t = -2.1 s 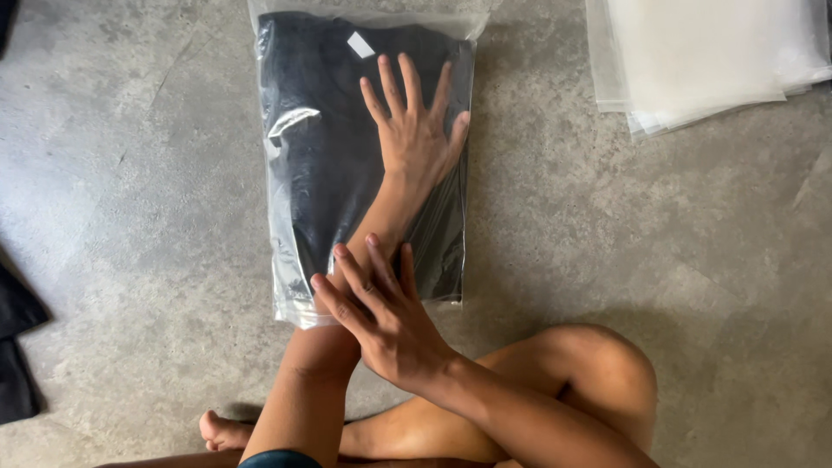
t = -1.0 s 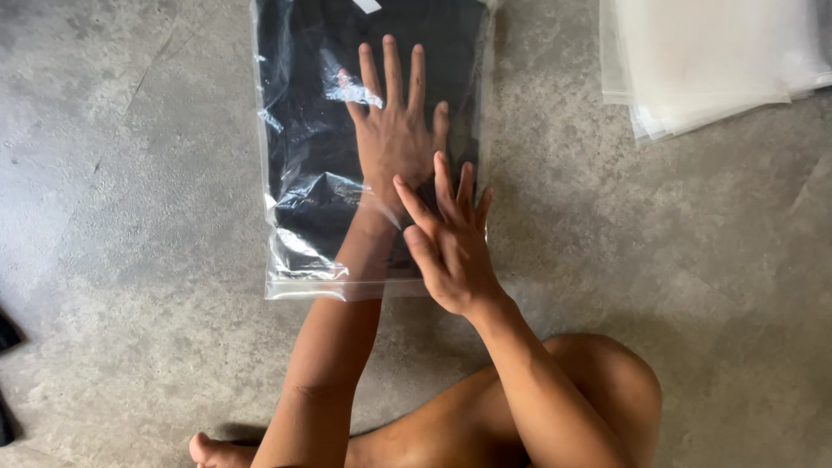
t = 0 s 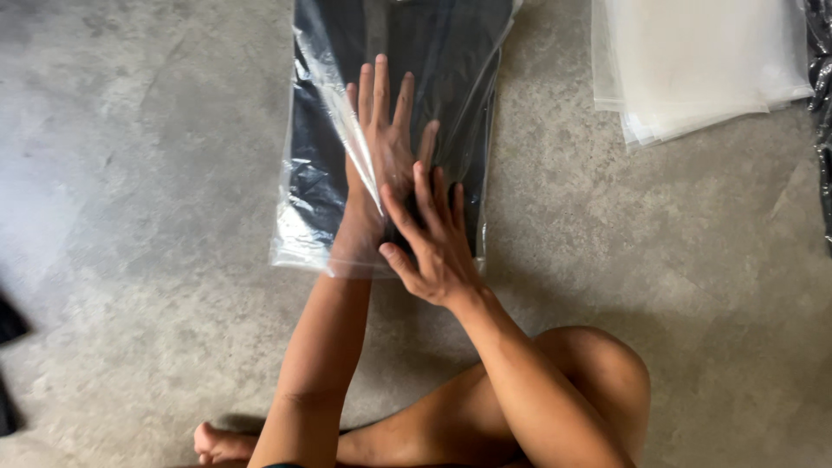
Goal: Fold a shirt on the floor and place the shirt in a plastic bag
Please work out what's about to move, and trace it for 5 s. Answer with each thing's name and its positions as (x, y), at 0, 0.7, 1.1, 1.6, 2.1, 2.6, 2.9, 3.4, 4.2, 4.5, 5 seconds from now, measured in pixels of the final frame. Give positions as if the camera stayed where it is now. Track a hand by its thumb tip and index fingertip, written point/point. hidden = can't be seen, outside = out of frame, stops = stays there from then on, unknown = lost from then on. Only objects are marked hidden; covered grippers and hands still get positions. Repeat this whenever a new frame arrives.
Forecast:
clear plastic bag with folded black shirt: (390, 114) (388, 127) (384, 122) (382, 171) (372, 211) (376, 196) (376, 210) (372, 222) (374, 245) (376, 237) (373, 237)
left hand: (432, 122)/(408, 76) (367, 264)/(324, 208) (370, 272)/(342, 221) (384, 359)/(372, 309) (441, 378)/(456, 341) (439, 372)/(461, 339) (308, 309)/(283, 306) (286, 319)/(280, 319) (293, 331)/(290, 327) (295, 331)/(288, 331) (304, 342)/(297, 332)
right hand: (385, 247)/(389, 187) (473, 233)/(489, 220) (468, 237)/(476, 229) (458, 274)/(475, 256) (431, 187)/(446, 152) (440, 120)/(461, 84) (436, 296)/(434, 290) (381, 360)/(382, 333) (397, 403)/(398, 354) (412, 379)/(431, 315) (386, 372)/(366, 315)

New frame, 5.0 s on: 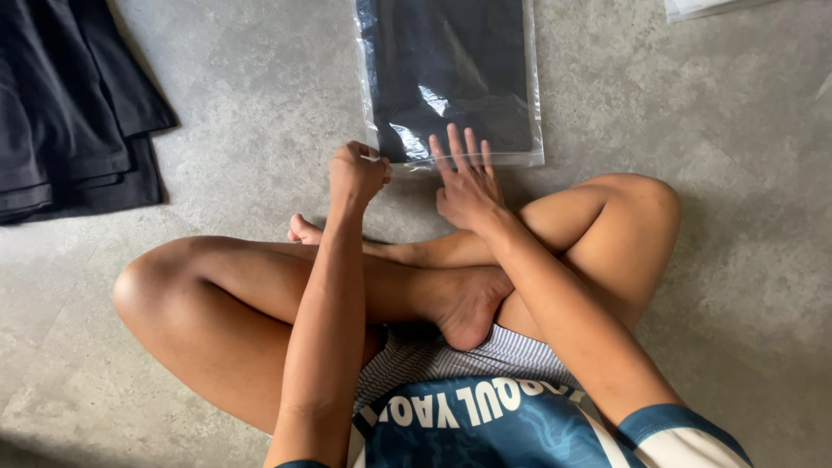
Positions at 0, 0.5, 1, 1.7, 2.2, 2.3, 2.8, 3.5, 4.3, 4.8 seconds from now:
clear plastic bag with folded black shirt: (447, 62) (449, 46) (444, 39) (443, 64) (443, 79) (443, 80) (451, 84) (451, 87) (473, 36) (681, 157)
left hand: (382, 162)/(375, 158) (397, 159)/(387, 156) (395, 159)/(388, 157) (390, 168)/(310, 128) (385, 166)/(305, 131) (385, 166)/(306, 132) (385, 168)/(306, 129) (387, 168)/(307, 130) (477, 148)/(463, 101) (665, 155)/(672, 150)
right hand: (446, 191)/(434, 136) (409, 130)/(410, 88) (407, 115)/(404, 76) (428, 181)/(419, 156) (431, 186)/(387, 159) (424, 187)/(383, 161) (463, 177)/(449, 149) (554, 162)/(546, 124) (584, 104)/(592, 99) (780, 199)/(782, 196)

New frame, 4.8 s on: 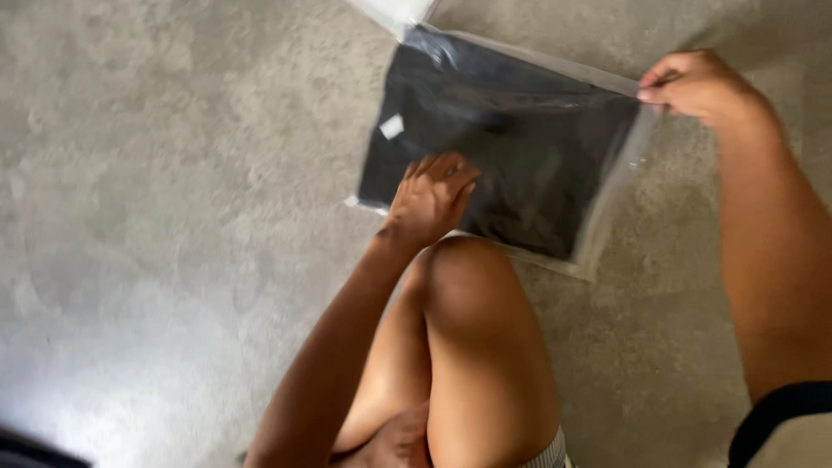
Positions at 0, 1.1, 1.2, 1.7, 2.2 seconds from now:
clear plastic bag with folded black shirt: (504, 146) (536, 50) (531, 55) (515, 54) (509, 51)
left hand: (469, 185)/(475, 169) (379, 112)/(419, 42) (409, 112)/(414, 57) (417, 118)/(397, 79) (415, 114)/(396, 79)
right hand: (642, 97)/(643, 90) (543, 59)/(586, 21) (562, 57)/(605, 19) (581, 122)/(611, 94) (574, 120)/(601, 92)

